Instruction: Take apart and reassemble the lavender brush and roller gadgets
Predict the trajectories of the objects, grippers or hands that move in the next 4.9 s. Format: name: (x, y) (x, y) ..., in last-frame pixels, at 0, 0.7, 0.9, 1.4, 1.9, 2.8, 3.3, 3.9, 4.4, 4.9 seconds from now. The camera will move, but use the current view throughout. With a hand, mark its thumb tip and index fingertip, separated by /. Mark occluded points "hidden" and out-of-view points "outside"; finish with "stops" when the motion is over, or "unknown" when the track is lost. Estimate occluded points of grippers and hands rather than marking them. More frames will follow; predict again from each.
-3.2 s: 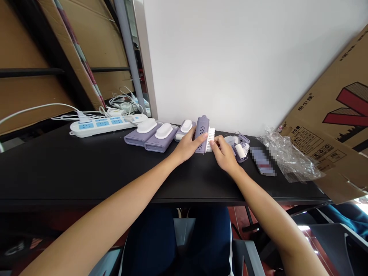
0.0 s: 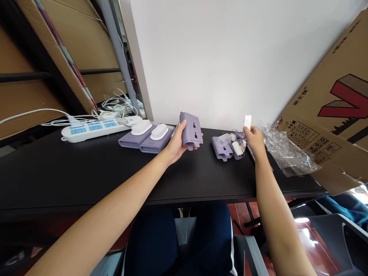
lavender perforated gadget shell: (191, 130) (199, 140) (202, 144) (204, 147) (200, 141) (205, 129) (211, 131) stops
white oval brush head: (247, 123) (236, 135) (235, 135) (234, 137) (237, 139) stops
lavender perforated gadget shell: (180, 132) (180, 132) (180, 132) (180, 132) (181, 127) (179, 130) (178, 132) (185, 132) (169, 129) (160, 126)
white oval brush head: (181, 125) (181, 125) (181, 125) (181, 125) (180, 122) (177, 124) (180, 127) (187, 126) (175, 123) (164, 117)
lavender gadget end cap: hidden hidden hidden hidden hidden hidden hidden (191, 128) (157, 113) (141, 109)
left hand: (188, 120)/(198, 126) (198, 130)/(199, 140) (202, 138)/(201, 140) (201, 142)/(197, 134) (183, 128)/(187, 127) (176, 126)/(179, 122) (170, 125)/(168, 115) (185, 134)/(185, 127) (162, 111)/(173, 117) (141, 106)/(159, 113)
right hand: (243, 126)/(243, 128) (236, 136)/(239, 138) (237, 137)/(239, 139) (239, 130)/(237, 131) (190, 150)/(201, 143) (206, 132)/(208, 129) (176, 129)/(185, 120) (185, 138)/(193, 127) (168, 144)/(180, 123) (163, 142)/(177, 120)

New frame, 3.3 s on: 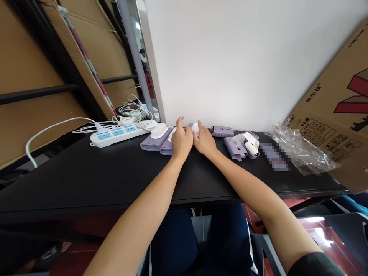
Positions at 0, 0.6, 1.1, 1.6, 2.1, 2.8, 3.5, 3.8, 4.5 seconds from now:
lavender perforated gadget shell: (194, 133) (201, 133) (191, 131) (182, 129) (167, 127) (185, 130) (175, 127) (168, 126) (170, 126)
white oval brush head: (195, 128) (203, 127) (195, 125) (185, 120) (170, 118) (187, 121) (177, 119) (168, 117) (171, 117)
small white lint roller: hidden hidden hidden (194, 137) (183, 135) (196, 139) (190, 139) (196, 132) (208, 149)
lavender gadget end cap: hidden (205, 128) (177, 116) (164, 114) (147, 115) (164, 113) (156, 116) (146, 118) (146, 115)
left hand: (187, 126)/(184, 117) (200, 135)/(199, 128) (180, 114)/(190, 120) (162, 111)/(177, 116) (148, 110)/(165, 113) (166, 112)/(179, 116) (156, 112)/(175, 115) (146, 113)/(165, 114) (149, 110)/(166, 113)
right hand: (193, 130)/(199, 121) (199, 138)/(206, 128) (187, 145)/(196, 125) (184, 144)/(194, 122) (193, 151)/(196, 137) (188, 146)/(191, 125) (188, 145)/(185, 127) (193, 139)/(193, 125) (205, 153)/(205, 139)

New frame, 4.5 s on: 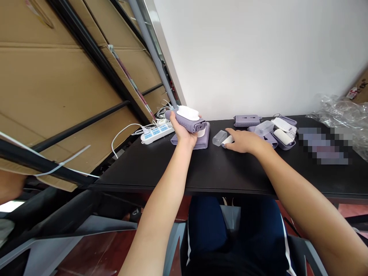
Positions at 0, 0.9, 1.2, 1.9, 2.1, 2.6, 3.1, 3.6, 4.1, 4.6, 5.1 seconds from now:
lavender perforated gadget shell: (188, 121) (197, 120) (201, 121) (216, 119) (212, 120) (212, 120) (210, 120) (209, 119) (208, 119) (199, 118) (196, 121)
white oval brush head: (188, 113) (194, 110) (196, 112) (216, 115) (209, 119) (209, 121) (208, 120) (206, 119) (204, 119) (195, 116) (193, 117)
lavender gadget end cap: (170, 114) (199, 109) (210, 107) (233, 111) (227, 113) (230, 115) (229, 113) (227, 114) (226, 114) (237, 109) (259, 101)
metal coil spring: hidden hidden hidden hidden hidden hidden hidden hidden hidden (225, 113) (240, 109)
left hand: (171, 110)/(186, 109) (180, 109)/(202, 109) (198, 119)/(208, 118) (192, 108)/(208, 110) (194, 107)/(199, 110) (196, 107)/(196, 106) (195, 106)/(199, 106) (192, 105)/(198, 107) (192, 104)/(198, 107) (182, 106)/(190, 109) (182, 110)/(186, 115)
right hand: (225, 145)/(226, 131) (213, 131)/(216, 120) (230, 109)/(224, 115) (233, 114)/(233, 116) (225, 118)/(228, 120) (227, 115)/(234, 123) (225, 114)/(230, 120) (223, 114)/(227, 120) (222, 115)/(226, 122) (239, 103)/(236, 116) (264, 93)/(257, 105)

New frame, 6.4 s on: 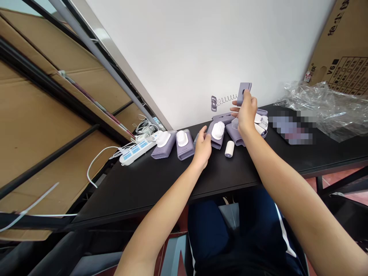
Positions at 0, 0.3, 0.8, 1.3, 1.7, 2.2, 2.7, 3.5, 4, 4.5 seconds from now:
lavender gadget end cap: (244, 93) (241, 96) (210, 110) (203, 115) (209, 106) (253, 90) (250, 94) (229, 97) (234, 102) (219, 109)
metal coil spring: (226, 100) (222, 102) (195, 122) (186, 127) (187, 122) (229, 96) (228, 97) (187, 108) (190, 117) (192, 117)
small lavender oval plate: (214, 103) (209, 106) (187, 125) (181, 131) (171, 131) (203, 127) hidden hidden hidden hidden
right hand: (247, 87)/(241, 96) (243, 88)/(238, 98) (211, 104)/(211, 113) (201, 123)/(203, 112) (205, 115)/(210, 101) (251, 86)/(251, 91) (251, 87)/(246, 96) (230, 88)/(232, 98) (231, 103)/(237, 98) (220, 112)/(218, 106)

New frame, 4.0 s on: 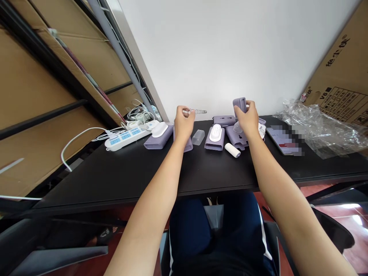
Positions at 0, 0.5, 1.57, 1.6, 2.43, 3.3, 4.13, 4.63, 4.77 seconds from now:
lavender perforated gadget shell: (215, 139) (215, 139) (215, 139) (215, 139) (216, 144) (215, 144) (217, 116) (208, 112) (209, 113)
white oval brush head: (216, 133) (216, 133) (216, 133) (216, 133) (213, 137) (211, 135) (216, 121) (220, 111) (221, 110)
lavender gadget end cap: (240, 107) (222, 110) (221, 116) (221, 117) (221, 117) (221, 117) hidden hidden hidden
metal coil spring: (196, 112) (199, 113) (205, 122) (205, 122) (205, 122) hidden hidden hidden hidden
left hand: (193, 111)/(190, 111) (195, 113)/(193, 113) (192, 110)/(194, 111) (192, 110)/(194, 111) (196, 112)/(199, 113) (200, 115)/(202, 115) (219, 116)/(213, 101) (200, 107)/(212, 101) (201, 108)/(212, 100)
right hand: (236, 107)/(242, 103) (222, 114)/(221, 108) (229, 121)/(229, 121) (229, 121)/(230, 120) (209, 138)/(213, 129) (212, 140)/(214, 130) (225, 100)/(212, 114) (217, 110)/(222, 95) (218, 110)/(222, 95)

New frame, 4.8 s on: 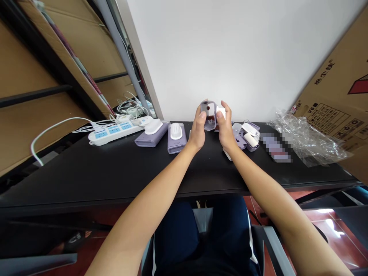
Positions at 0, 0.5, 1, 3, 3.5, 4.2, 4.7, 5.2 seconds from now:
lavender perforated gadget shell: (208, 115) (207, 117) (205, 116) (203, 113) (206, 115) (211, 119) (209, 117) (187, 103)
white oval brush head: (220, 113) (220, 116) (218, 115) (213, 115) (212, 116) (220, 123) (220, 121) (229, 110)
left hand: (201, 110)/(212, 103) (200, 113)/(212, 106) (198, 109)/(209, 108) (195, 107)/(204, 115) unknown
right hand: (218, 113)/(222, 99) (216, 112)/(218, 110) (218, 111)/(216, 107) (216, 112)/(218, 117) (213, 116)/(216, 113) (210, 129)/(212, 115) (211, 127)/(213, 113) (221, 115)/(223, 108)

